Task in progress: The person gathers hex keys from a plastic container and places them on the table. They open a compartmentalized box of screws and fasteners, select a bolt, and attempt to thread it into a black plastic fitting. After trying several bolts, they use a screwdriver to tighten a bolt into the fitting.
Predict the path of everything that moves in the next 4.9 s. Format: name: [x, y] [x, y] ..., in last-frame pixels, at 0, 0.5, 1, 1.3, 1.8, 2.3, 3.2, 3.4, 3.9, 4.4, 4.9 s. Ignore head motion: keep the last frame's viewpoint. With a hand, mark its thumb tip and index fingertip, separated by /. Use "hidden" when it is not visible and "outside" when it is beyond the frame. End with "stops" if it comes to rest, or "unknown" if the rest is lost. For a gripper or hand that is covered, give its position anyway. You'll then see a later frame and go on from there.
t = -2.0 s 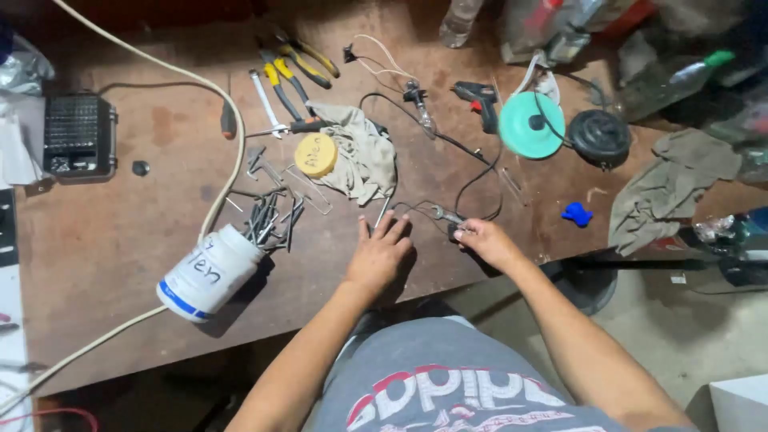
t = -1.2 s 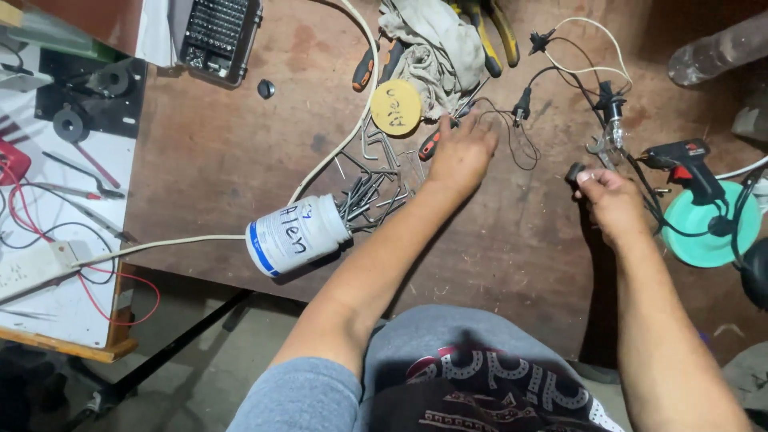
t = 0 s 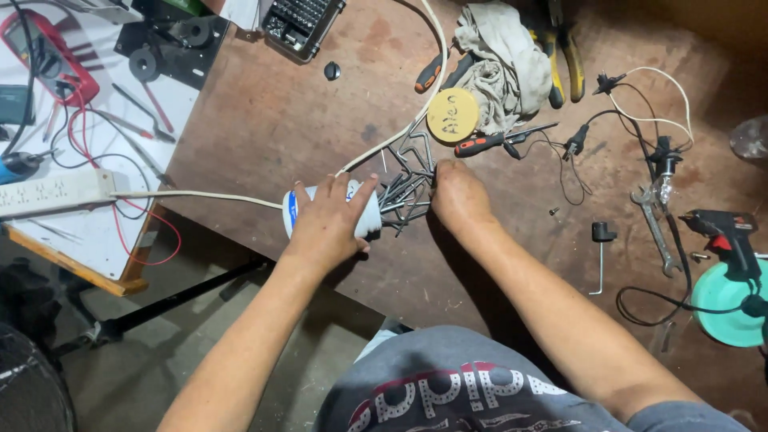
white plastic jar labeled Alen: [332, 211] [342, 216] [355, 210] [345, 222] stops
bunch of metal hex keys: [404, 194] [393, 204] [376, 207] [342, 219] [337, 226] stops
white power strip cable: [366, 156] [366, 156] [366, 156] [366, 156] [366, 156] [418, 121] [350, 128] [336, 145] [338, 186] stops
left hand: [364, 252]/[373, 176] [375, 244]/[375, 184] [388, 241]/[359, 175] [368, 251]/[311, 200] [352, 212]/[342, 184] [398, 152]/[400, 138] [347, 139]/[352, 116] [314, 148]/[339, 122] [365, 212]/[355, 200] [382, 179]/[385, 171] [340, 201]/[337, 193]
right hand: [438, 186]/[443, 174] [410, 214]/[389, 187] [382, 201]/[381, 209] [414, 147]/[419, 143] [407, 160]/[425, 160] [436, 176]/[447, 180] [416, 199]/[420, 188] [395, 217]/[394, 183] [426, 211]/[428, 202] [349, 239]/[349, 225] [448, 208]/[474, 217]

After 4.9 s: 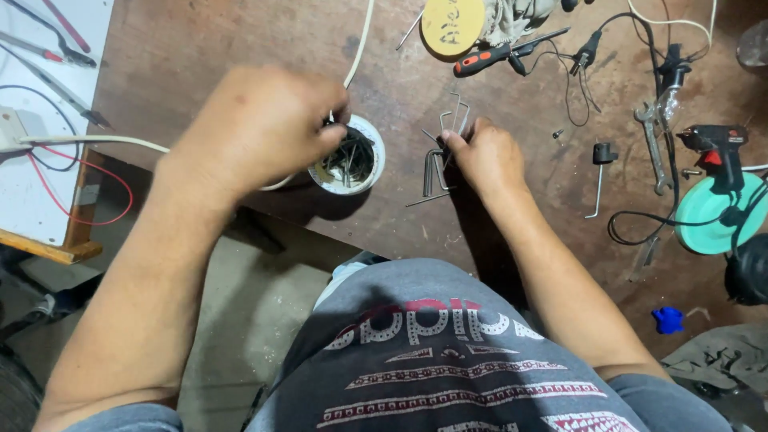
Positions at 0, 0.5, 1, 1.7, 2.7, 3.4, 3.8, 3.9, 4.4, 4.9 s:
white plastic jar labeled Alen: [348, 156] [348, 156] [348, 156] [348, 156] [348, 156] [348, 156] [348, 156] [348, 156] [353, 157] [365, 102]
bunch of metal hex keys: [349, 157] [349, 157] [349, 157] [349, 157] [349, 157] [349, 157] [349, 157] [349, 157] [365, 171] [373, 97]
left hand: [335, 129]/[330, 118] [416, 168]/[401, 173] [424, 163]/[430, 166] [443, 178]/[433, 169] [317, 184]/[316, 170] [422, 198]/[426, 189] [428, 212]/[424, 213] [408, 228]/[400, 229] [378, 195]/[361, 152] [371, 142]/[357, 142]
right hand: [447, 135]/[474, 144] [443, 124]/[454, 122] [453, 125]/[460, 120] [472, 133]/[485, 132] [443, 118]/[458, 119] [455, 122]/[465, 123] [412, 172]/[400, 166] [379, 188]/[362, 166] [492, 198]/[487, 181] [546, 270]/[541, 257]

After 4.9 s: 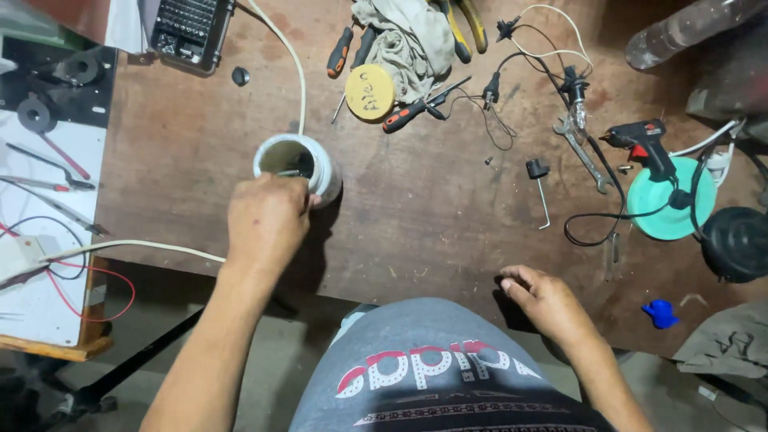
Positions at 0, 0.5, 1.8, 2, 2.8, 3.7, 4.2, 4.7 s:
white plastic jar labeled Alen: [298, 170] [226, 112] hidden hidden hidden [295, 122] [295, 122] hidden
white tray of screws and bolts: hidden hidden hidden hidden hidden [750, 222] [516, 236] [440, 256]
white tray of nuts and washers: hidden hidden hidden hidden hidden [761, 226] [524, 239] [448, 257]
white tray with crumpled paper: hidden hidden hidden hidden hidden outside [560, 247] [484, 256]
left hand: [313, 200]/[300, 203] [245, 131]/[227, 137] unknown
right hand: [503, 283]/[500, 272] [572, 299]/[564, 292] outside outside outside outside/[751, 259] [584, 270]/[573, 260] [523, 258]/[539, 264]

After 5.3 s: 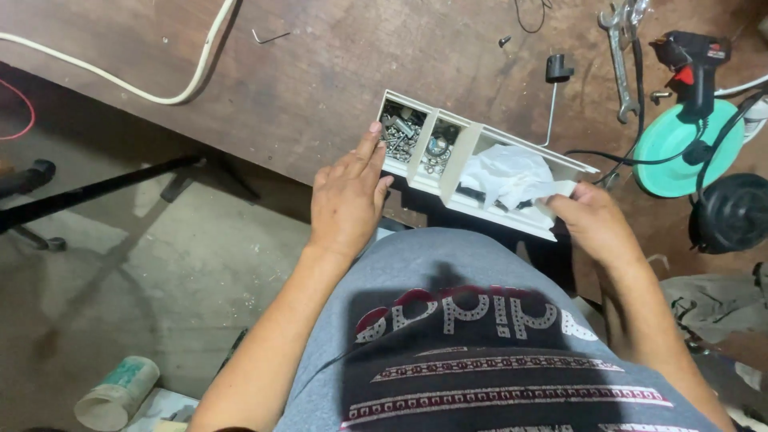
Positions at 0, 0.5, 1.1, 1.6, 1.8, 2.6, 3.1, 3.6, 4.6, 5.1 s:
white tray of screws and bolts: [406, 136] [419, 142] [413, 139] [417, 137] [420, 136] [412, 141] [425, 144] stops
white tray of nuts and washers: [444, 152] [480, 170] [486, 173] [485, 172] [486, 171] [460, 160] [578, 184] [506, 205] [519, 191] [519, 191]
white tray with crumpled paper: [514, 182] [560, 201] [589, 211] [596, 213] [594, 211] [527, 181] [647, 218] [572, 234] [558, 219] [558, 219]
left hand: [389, 180]/[382, 147] [398, 184]/[385, 146] [444, 181]/[442, 138] [446, 182]/[444, 140] [462, 188]/[449, 151] [426, 199]/[436, 161] [425, 187]/[429, 173] [420, 173]/[428, 152] [342, 183]/[355, 173] [319, 173]/[332, 164]
right hand: [542, 200]/[538, 198] [569, 219]/[570, 208] [593, 225]/[595, 206] [598, 229]/[598, 205] [596, 224]/[594, 207] [547, 205]/[552, 162] [643, 247]/[657, 203] [586, 248]/[592, 229] [447, 154]/[455, 145] [452, 148]/[461, 143]

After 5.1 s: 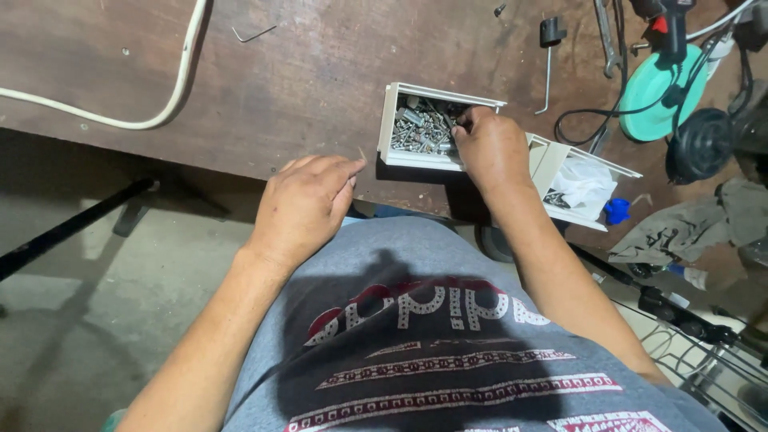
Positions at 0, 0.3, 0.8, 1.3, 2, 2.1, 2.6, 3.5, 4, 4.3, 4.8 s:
left hand: [353, 180]/[363, 168] [355, 176]/[364, 163] [350, 162]/[357, 150] [294, 100]/[274, 64] [291, 103]/[270, 67] [293, 104]/[271, 68] [294, 104]/[272, 70] [295, 100]/[271, 65] stops
right hand: [459, 130]/[465, 123] [460, 127]/[467, 124] [464, 132]/[469, 127] [463, 132]/[466, 126] [482, 152]/[481, 144] [482, 162]/[477, 149] [508, 163]/[478, 161] [461, 156]/[428, 137] [443, 155]/[428, 150] [453, 157]/[449, 150] [456, 155]/[434, 129]

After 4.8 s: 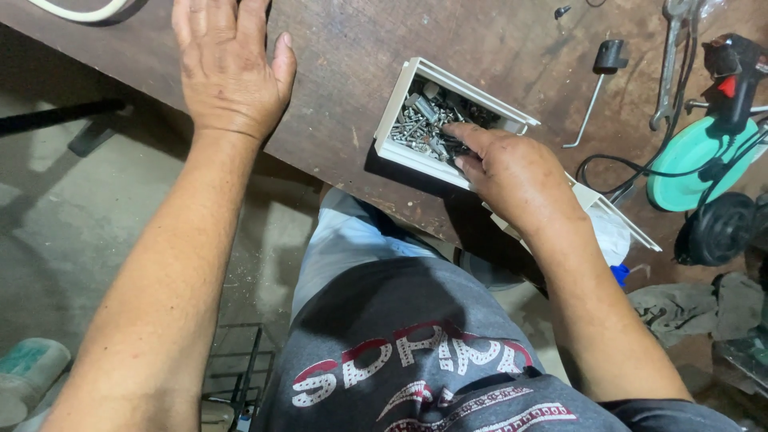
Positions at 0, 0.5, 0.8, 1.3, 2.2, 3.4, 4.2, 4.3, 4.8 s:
small metal bolt: hidden hidden hidden hidden hidden [463, 151] [441, 146] [433, 144] hidden
right hand: [465, 163]/[448, 126] [468, 156]/[472, 146] [469, 157]/[467, 129] [468, 158]/[461, 123] [448, 127]/[471, 137] [457, 157]/[455, 142] [449, 155]/[438, 139] [441, 154]/[426, 136] [434, 145]/[430, 138]

